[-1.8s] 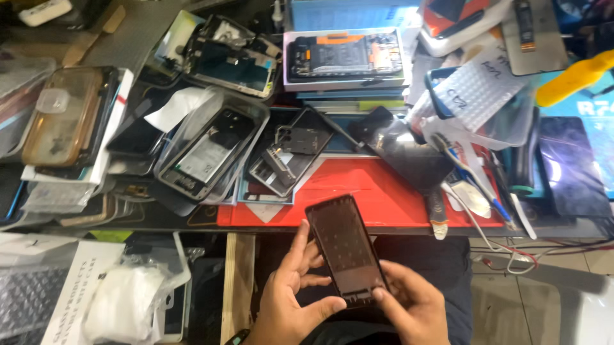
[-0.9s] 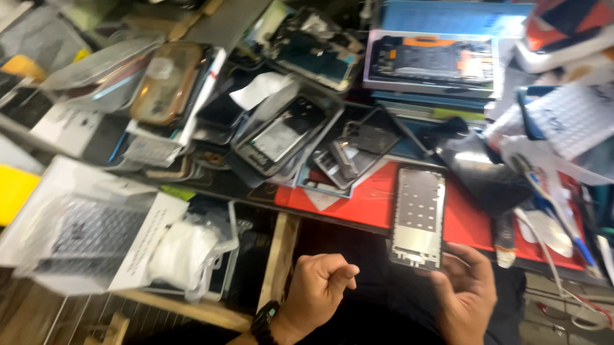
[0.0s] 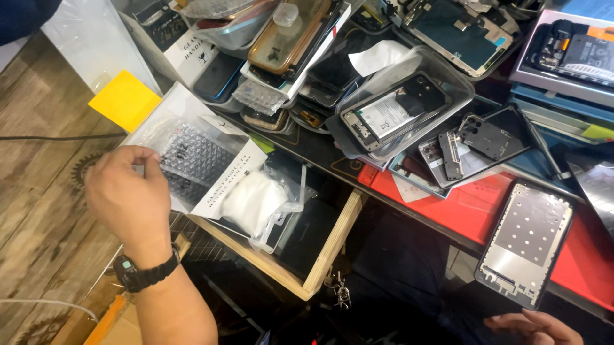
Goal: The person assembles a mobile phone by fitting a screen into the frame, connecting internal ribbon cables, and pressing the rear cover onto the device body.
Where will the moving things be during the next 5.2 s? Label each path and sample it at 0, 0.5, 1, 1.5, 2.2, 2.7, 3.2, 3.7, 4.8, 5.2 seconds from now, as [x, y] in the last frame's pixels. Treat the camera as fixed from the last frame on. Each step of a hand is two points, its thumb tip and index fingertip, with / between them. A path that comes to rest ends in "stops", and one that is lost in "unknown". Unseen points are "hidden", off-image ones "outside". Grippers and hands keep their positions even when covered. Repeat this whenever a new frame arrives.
phone body frame with battery: [525, 241] [525, 241] [525, 241] [525, 241] [525, 241] [525, 241] [555, 251] [555, 248] [479, 278] [506, 278]
phone screen with orange ribbon cable: hidden [175, 147] [470, 316] outside [260, 200] [342, 238] outside outside outside outside
bubble wrap sleeve marked A12 CE2: [184, 153] [170, 145] [475, 316] [495, 344] [387, 272] [338, 239] stops
left hand: [155, 158]/[150, 160] [135, 154]/[122, 150] [408, 266]/[416, 270] [438, 293]/[439, 289] [225, 178]/[222, 171] [317, 215]/[324, 198] [596, 284]/[565, 237] [606, 290]/[581, 206] [536, 296]/[547, 244] [533, 287]/[543, 262]
right hand: [542, 331]/[526, 312] [548, 341]/[534, 324] outside/[519, 333] outside [422, 295]/[424, 276] [367, 317]/[395, 269] outside outside outside outside

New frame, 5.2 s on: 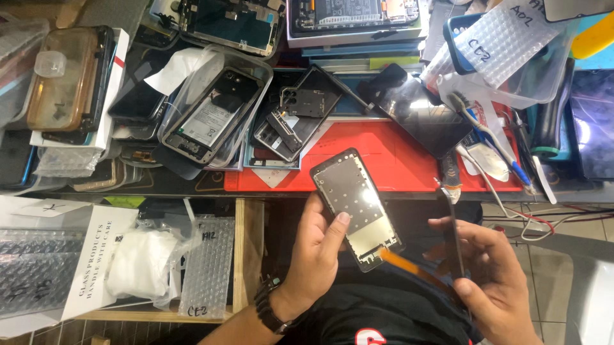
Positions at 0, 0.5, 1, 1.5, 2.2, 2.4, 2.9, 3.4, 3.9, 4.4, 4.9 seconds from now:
phone body frame with battery: [355, 209] [362, 213] [364, 211] [368, 213] [373, 215] [374, 214] [376, 214] [375, 212] [376, 212] [380, 218] [380, 217]
phone screen with orange ribbon cable: [453, 241] [440, 240] [433, 242] [437, 238] [446, 234] [429, 219] [410, 215] [397, 211] [397, 211] [405, 212] [413, 218]
left hand: [346, 215]/[349, 190] [360, 232]/[356, 195] [363, 233]/[355, 193] [371, 244]/[358, 197] [373, 251]/[349, 190] [370, 251]/[351, 193] [370, 255]/[352, 195] [380, 265]/[364, 199] [383, 268]/[362, 197] [382, 274]/[356, 200] [381, 273]/[344, 199]
right hand: [457, 280]/[458, 229] [437, 286]/[446, 235] [433, 287]/[442, 237] [434, 287]/[449, 234] [434, 276]/[466, 223] [413, 264]/[439, 213] [400, 256]/[425, 211] [380, 253]/[409, 215] [382, 252]/[410, 214] [384, 254]/[422, 211] [384, 256]/[430, 218]

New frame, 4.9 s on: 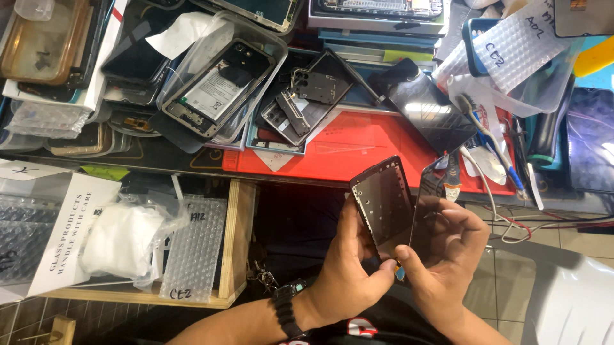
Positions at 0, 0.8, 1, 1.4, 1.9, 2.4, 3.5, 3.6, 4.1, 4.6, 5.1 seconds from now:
phone body frame with battery: [386, 208] [377, 212] [379, 215] [387, 229] [387, 232] [373, 209] [422, 204] [426, 211] [421, 216] [424, 216] [427, 215]
phone screen with orange ribbon cable: [430, 211] [398, 215] [393, 216] [393, 227] [389, 230] [375, 207] hidden hidden hidden hidden hidden
left hand: [391, 264]/[359, 187] [382, 271]/[377, 196] [384, 273]/[377, 198] [385, 264]/[380, 203] [380, 224]/[382, 201] [340, 190]/[348, 171] [393, 268]/[374, 202] [388, 275]/[370, 243] [419, 280]/[427, 262] [400, 268]/[415, 264] [405, 270]/[415, 262]
right hand: [397, 247]/[447, 212] [374, 253]/[417, 217] [369, 256]/[408, 215] [370, 253]/[402, 224] [376, 254]/[400, 231] [416, 247]/[422, 232] [429, 258]/[415, 218] [458, 247]/[406, 205] [444, 258]/[391, 214] [438, 259]/[393, 214] [435, 258]/[400, 211]

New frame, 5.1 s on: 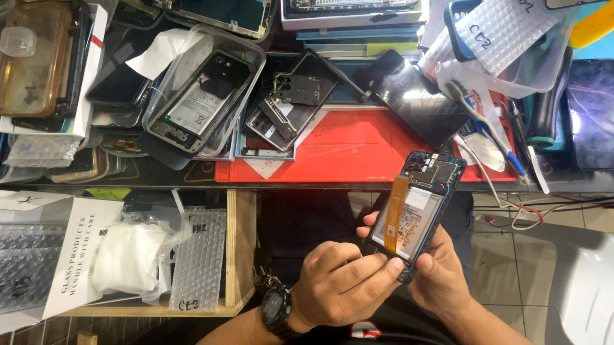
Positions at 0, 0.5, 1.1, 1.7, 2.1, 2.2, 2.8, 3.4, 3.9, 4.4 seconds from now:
phone body frame with battery: [415, 215] [422, 212] [422, 213] [429, 210] [433, 217] [430, 219] [410, 232] [375, 237] [368, 246] [366, 248]
left hand: [396, 272]/[402, 264] [384, 267]/[396, 259] [394, 270]/[397, 259] [387, 265]/[395, 256] [396, 270]/[398, 259] [397, 280]/[397, 262] [385, 288]/[338, 201] [373, 252]/[343, 186] [368, 248]/[356, 221] [364, 246]/[355, 225]
right hand: [426, 258]/[392, 211] [420, 260]/[403, 207] [425, 255]/[403, 210] [416, 259]/[408, 212] [426, 266]/[408, 210] [431, 265]/[405, 211] [423, 281]/[386, 231] [382, 277]/[380, 241] [376, 278]/[373, 249] [375, 281]/[372, 251]

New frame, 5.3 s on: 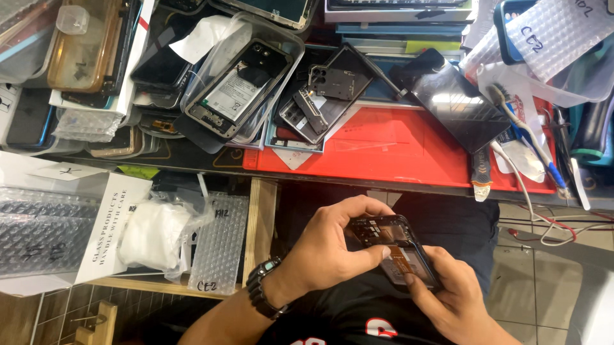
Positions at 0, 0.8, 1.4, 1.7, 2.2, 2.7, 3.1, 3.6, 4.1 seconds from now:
phone body frame with battery: [395, 251] [401, 260] stops
left hand: [387, 252]/[394, 218] [388, 253]/[392, 240] [387, 256]/[390, 243] [387, 260]/[389, 245] [385, 261]/[385, 250] [388, 264]/[388, 249] [388, 261]/[389, 248] [382, 261]/[384, 244] [381, 260]/[384, 241]
right hand: [410, 277]/[406, 253] [416, 285]/[417, 265] [412, 287]/[412, 262] [413, 287]/[417, 263] [415, 288]/[420, 266] [418, 288]/[424, 263] [421, 288]/[426, 264] [418, 288]/[421, 259] [417, 289]/[418, 262]

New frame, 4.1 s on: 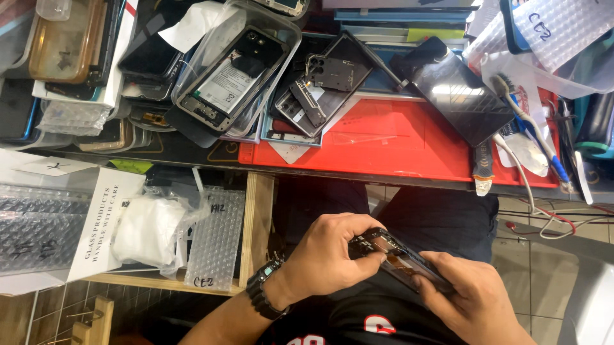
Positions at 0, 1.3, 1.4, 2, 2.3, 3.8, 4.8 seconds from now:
phone body frame with battery: [398, 258] [403, 251] [402, 251] [408, 254] [412, 257] stops
left hand: [381, 256]/[384, 237] [401, 257]/[396, 239] [400, 254]/[396, 241] [404, 261]/[402, 250] [406, 268]/[403, 251] [405, 264]/[404, 255] [405, 263]/[402, 252]
right hand: [418, 284]/[418, 257] [405, 271]/[401, 249] [404, 271]/[400, 250] [417, 267]/[416, 257] [419, 267]/[417, 258] [418, 270]/[416, 262] [414, 267]/[414, 261]

